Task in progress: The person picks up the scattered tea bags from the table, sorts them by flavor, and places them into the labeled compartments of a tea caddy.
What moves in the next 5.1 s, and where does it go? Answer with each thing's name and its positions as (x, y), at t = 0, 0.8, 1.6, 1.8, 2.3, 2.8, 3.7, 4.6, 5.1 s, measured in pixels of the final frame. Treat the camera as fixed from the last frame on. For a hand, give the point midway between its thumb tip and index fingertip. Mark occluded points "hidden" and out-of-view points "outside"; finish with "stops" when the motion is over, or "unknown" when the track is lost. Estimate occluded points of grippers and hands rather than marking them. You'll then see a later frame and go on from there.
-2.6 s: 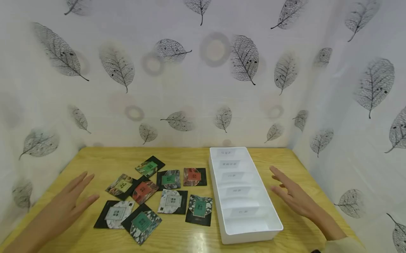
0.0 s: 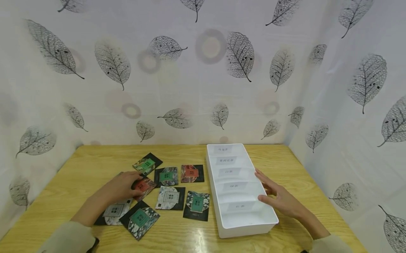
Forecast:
red and black tea bag: (144, 187) (146, 188) (148, 188) (148, 186) (145, 186) (139, 176) (142, 164) (168, 164) (198, 178)
left hand: (142, 187) (144, 186) (152, 180) (151, 181) (150, 177) (142, 165) (133, 156) (161, 155) (190, 169)

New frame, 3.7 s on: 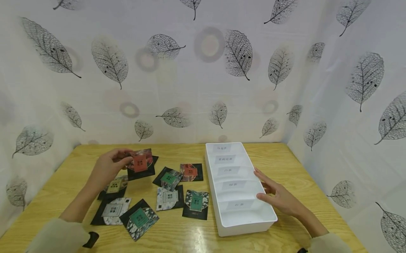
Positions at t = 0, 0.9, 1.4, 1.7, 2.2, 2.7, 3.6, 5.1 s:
red and black tea bag: (141, 164) (167, 163) (197, 177) (212, 184) (233, 196) (245, 210) (242, 217) (236, 218)
left hand: (131, 155) (159, 155) (189, 168) (206, 176) (226, 192) (234, 212) (234, 225) (177, 180)

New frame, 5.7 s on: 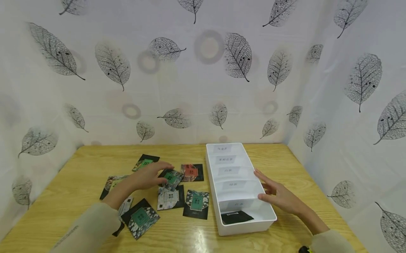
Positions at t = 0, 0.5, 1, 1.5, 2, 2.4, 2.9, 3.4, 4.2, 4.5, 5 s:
dark green and black tea bag: (171, 178) (173, 178) (169, 177) (169, 177) (169, 176) (168, 175) (166, 177) (165, 175) (162, 158) (166, 157) (191, 163)
left hand: (170, 174) (177, 180) (172, 178) (169, 176) (166, 173) (168, 168) (164, 172) (161, 167) (153, 152) (157, 151) (181, 156)

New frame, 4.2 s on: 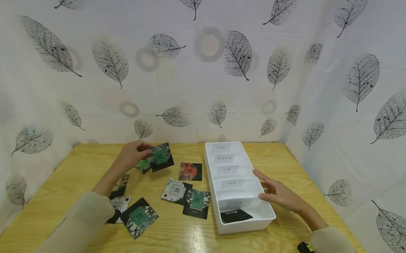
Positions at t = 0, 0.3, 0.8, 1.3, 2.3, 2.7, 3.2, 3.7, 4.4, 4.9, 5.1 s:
dark green and black tea bag: (161, 157) (165, 156) (190, 162) (220, 174) (237, 196) (234, 194) (230, 195) stops
left hand: (152, 150) (155, 150) (181, 155) (210, 169) (227, 199) (224, 198) (225, 197) (195, 183) (172, 190) (174, 191) (172, 188)

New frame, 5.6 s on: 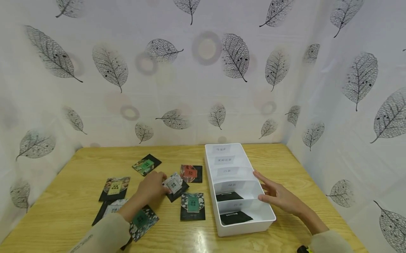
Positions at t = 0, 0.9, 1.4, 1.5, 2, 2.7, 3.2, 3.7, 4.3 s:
white and black tea bag: (175, 186) (175, 186) (175, 188) (174, 187) (176, 176) (196, 169) (220, 160) (230, 177) (228, 179)
left hand: (167, 186) (167, 186) (163, 183) (163, 182) (163, 170) (186, 162) (209, 158) (221, 175) (220, 180)

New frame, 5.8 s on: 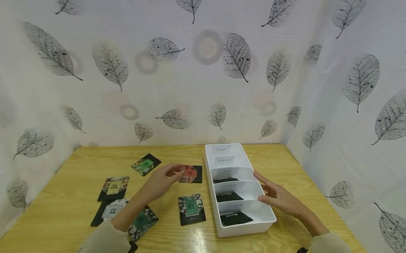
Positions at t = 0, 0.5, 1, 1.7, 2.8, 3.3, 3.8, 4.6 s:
teal floral tea bag: (192, 209) (192, 209) (193, 210) (189, 206) (174, 182) (183, 175) (197, 169) (220, 152)
left hand: (182, 171) (181, 191) (192, 205) (185, 203) (167, 173) (173, 166) (185, 161) (212, 152)

